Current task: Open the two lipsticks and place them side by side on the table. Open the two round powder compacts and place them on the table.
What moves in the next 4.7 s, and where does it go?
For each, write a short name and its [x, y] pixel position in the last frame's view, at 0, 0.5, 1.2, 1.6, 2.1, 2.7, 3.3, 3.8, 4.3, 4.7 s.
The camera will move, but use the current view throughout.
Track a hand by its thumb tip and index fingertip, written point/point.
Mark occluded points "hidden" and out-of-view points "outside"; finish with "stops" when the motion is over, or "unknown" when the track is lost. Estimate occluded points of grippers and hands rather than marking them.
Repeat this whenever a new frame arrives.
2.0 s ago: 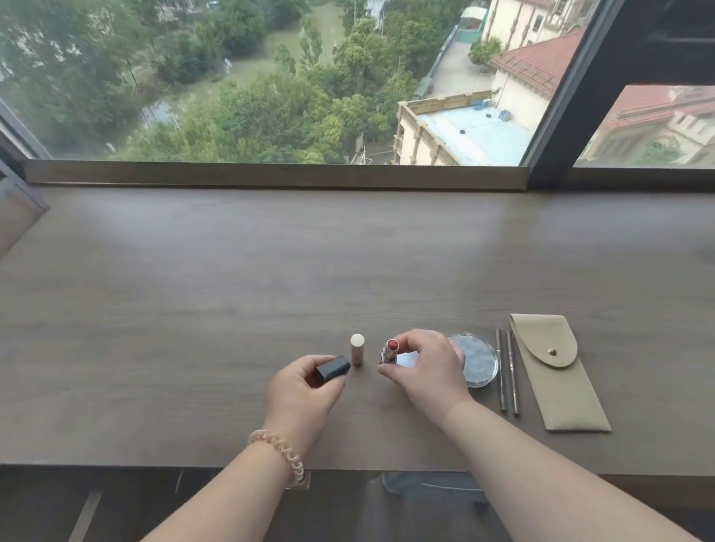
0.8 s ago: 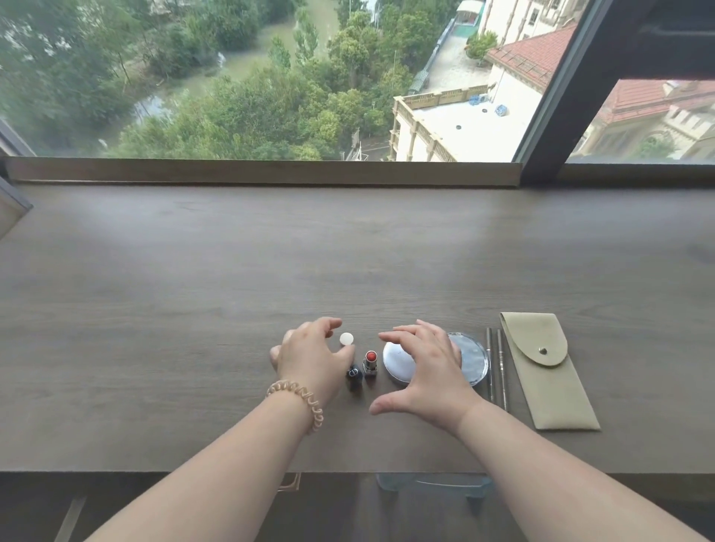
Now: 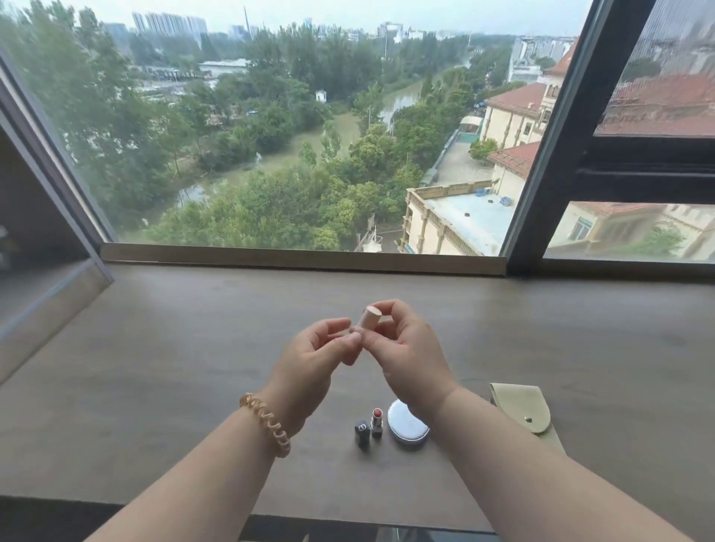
pink lip gloss tube: [356, 334] [363, 351] [354, 362] [341, 368] [324, 357] [333, 394] [346, 410] stops
cream lip gloss cap with applicator: [370, 317] [383, 346] [375, 361] [369, 366] [385, 352] [360, 382] [360, 405] stops
matte silver round compact: [408, 421] [408, 421] [408, 421] [408, 421] [408, 421] [408, 421] [408, 421] [408, 421] [415, 394] [464, 366]
left hand: [356, 337]/[352, 322] [359, 343]/[368, 362] [348, 345]/[349, 373] [336, 346]/[341, 378] [331, 355]/[332, 370] [343, 401]/[339, 399] [352, 407]/[346, 409] [338, 417]/[336, 392] [376, 373]/[370, 349] [473, 371]/[465, 350]
right hand: [354, 329]/[363, 317] [380, 307]/[359, 347] [364, 348]/[379, 364] [353, 373]/[362, 360] [378, 360]/[382, 351] [357, 388]/[355, 381] [358, 406]/[355, 401] [392, 397]/[377, 375] [407, 415]/[403, 373] [461, 373]/[448, 352]

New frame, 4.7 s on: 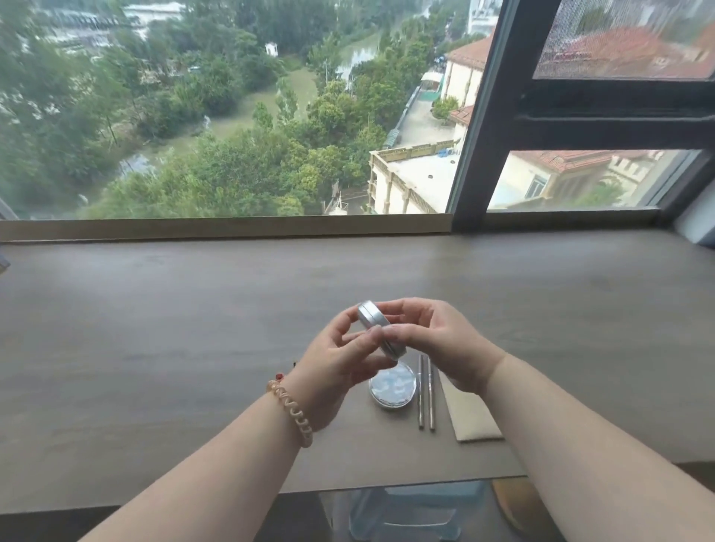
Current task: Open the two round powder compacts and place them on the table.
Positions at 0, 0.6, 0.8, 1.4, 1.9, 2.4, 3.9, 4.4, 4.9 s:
matte silver round compact: [380, 329] [411, 338] [412, 339] [376, 365] [359, 391] [350, 397] stops
shiny clear-lidded round compact: [393, 384] [393, 384] [393, 384] [393, 384] [393, 384] [393, 384] [476, 369] [533, 384] [531, 412]
left hand: [389, 333]/[387, 311] [427, 350]/[436, 340] [433, 352]/[436, 345] [380, 379]/[394, 365] [353, 416]/[364, 406] [346, 421]/[346, 421] [476, 373]/[435, 343] [513, 377]/[466, 347] [499, 407]/[469, 358]
right hand: [379, 336]/[369, 314] [423, 353]/[407, 340] [416, 360]/[399, 319] [388, 340]/[378, 331] [369, 348]/[374, 364] [352, 354]/[368, 371] [467, 379]/[452, 349] [495, 375]/[476, 348] [485, 365]/[457, 351]

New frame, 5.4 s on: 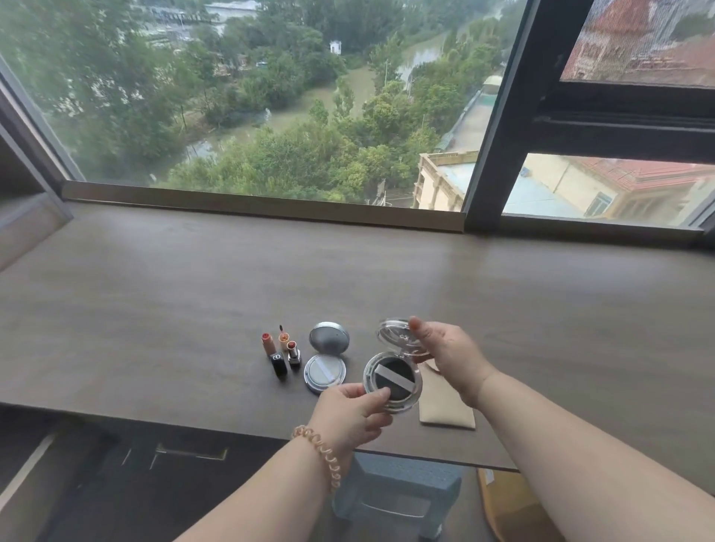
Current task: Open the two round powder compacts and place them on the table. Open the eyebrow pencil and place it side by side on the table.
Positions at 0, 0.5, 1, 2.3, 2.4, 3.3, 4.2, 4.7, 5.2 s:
shiny clear-lidded round compact: [393, 374] [372, 361] [371, 352] [398, 346] stops
slim metallic eyebrow pencil: [402, 384] [402, 384] [402, 384] [402, 384] [407, 374] [429, 354] [485, 341] [531, 341] [416, 366]
left hand: [392, 392]/[386, 397] [371, 388]/[366, 386] [364, 385]/[359, 381] [367, 390]/[357, 395] [370, 391]/[364, 395] [414, 357]/[418, 350] [453, 360]/[444, 382] [371, 364]/[370, 384] [414, 387]/[402, 384]
right hand: [406, 316]/[398, 342] [380, 333]/[377, 343] [376, 321]/[377, 340] [404, 367]/[418, 381] [401, 375]/[414, 382] [458, 365]/[461, 358] [460, 333]/[456, 349] [509, 338]/[503, 332] [418, 382]/[407, 352]

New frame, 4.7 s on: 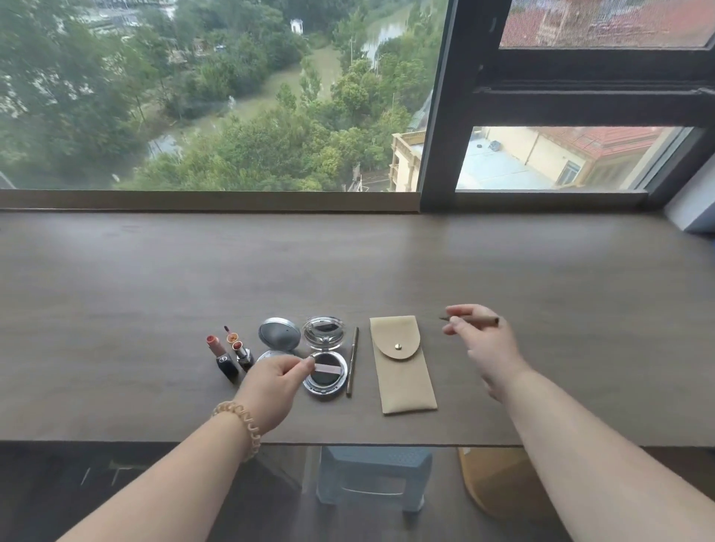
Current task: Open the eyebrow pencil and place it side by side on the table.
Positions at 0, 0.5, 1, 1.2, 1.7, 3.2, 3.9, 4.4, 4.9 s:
slim dark eyebrow pencil: [352, 361] [352, 361] [352, 361] [352, 361] [352, 361] [412, 313] [374, 369] [372, 361] [378, 373]
slim metallic eyebrow pencil: [470, 320] [369, 353] [391, 354] [391, 361] hidden [392, 362] stops
left hand: [313, 358]/[314, 379] [366, 376]/[355, 373] [384, 361]/[372, 367] [382, 363]/[367, 361] [318, 358]/[316, 362] [376, 335]/[362, 360] [351, 367]/[356, 368] [359, 364]/[355, 353] [361, 367]/[358, 356]
right hand: [450, 319]/[443, 313] [371, 370]/[360, 340] [394, 368]/[379, 340] [394, 371]/[382, 352] [368, 369]/[361, 369] [426, 299]/[417, 309] [360, 397]/[364, 354] [364, 391]/[365, 351] [364, 405]/[370, 370]

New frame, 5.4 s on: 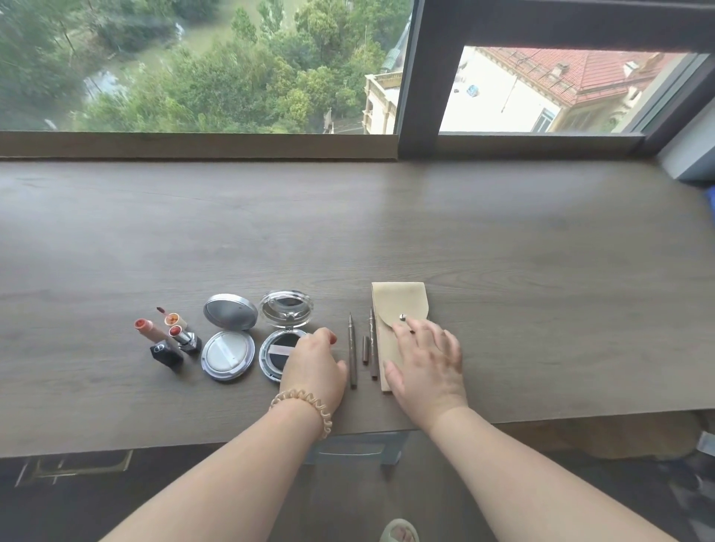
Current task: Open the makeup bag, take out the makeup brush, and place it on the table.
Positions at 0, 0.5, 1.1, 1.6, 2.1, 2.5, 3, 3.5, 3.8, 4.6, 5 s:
beige snap-flap makeup pouch: [403, 333] [407, 337] [437, 304] [417, 312] [369, 369] [374, 425] [589, 367] [630, 373] [580, 349] [507, 349] [511, 346]
bunch of makeup brushes: hidden hidden hidden hidden [362, 280] [394, 327] [598, 268] [618, 293] [586, 257] [534, 257] [525, 254]
left hand: [338, 355]/[332, 334] [350, 336]/[338, 324] [391, 294]/[374, 291] [406, 291]/[417, 281] [366, 355]/[378, 329] [372, 423]/[397, 391] [594, 365]/[584, 325] [631, 359]/[623, 325] [600, 315]/[566, 314] [504, 297]/[499, 312] [517, 306]/[505, 313]
right hand: [384, 360]/[395, 322] [389, 329]/[399, 309] [436, 291]/[443, 297] [420, 278]/[417, 272] [408, 243]/[412, 269] [459, 205]/[462, 236] [640, 219]/[571, 229] [557, 266]/[607, 272] [541, 216]/[570, 233] [501, 253]/[497, 251] [495, 243]/[509, 245]

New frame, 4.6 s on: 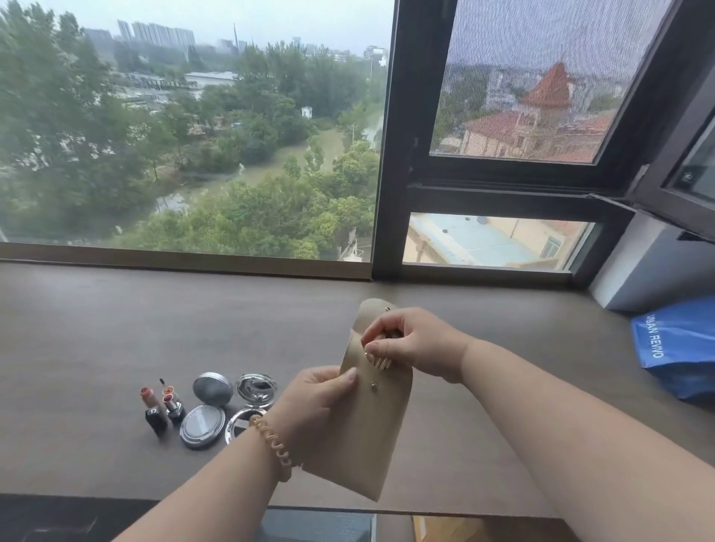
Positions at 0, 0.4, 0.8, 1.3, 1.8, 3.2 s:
beige snap-flap makeup pouch: [363, 409] [364, 407] [370, 415] [374, 422] [387, 435] [357, 435]
bunch of makeup brushes: [383, 351] [381, 349] [388, 351] [388, 349] [393, 371] [356, 391]
left hand: [360, 373]/[371, 388] [367, 380]/[372, 388] [382, 399]/[385, 381] [381, 410]/[381, 393] [376, 472]/[377, 454] [356, 451]/[339, 433]
right hand: [364, 347]/[361, 345] [365, 342]/[370, 343] [372, 347]/[381, 343] [411, 328]/[412, 343] [411, 374]/[403, 378] [360, 449]/[356, 413]

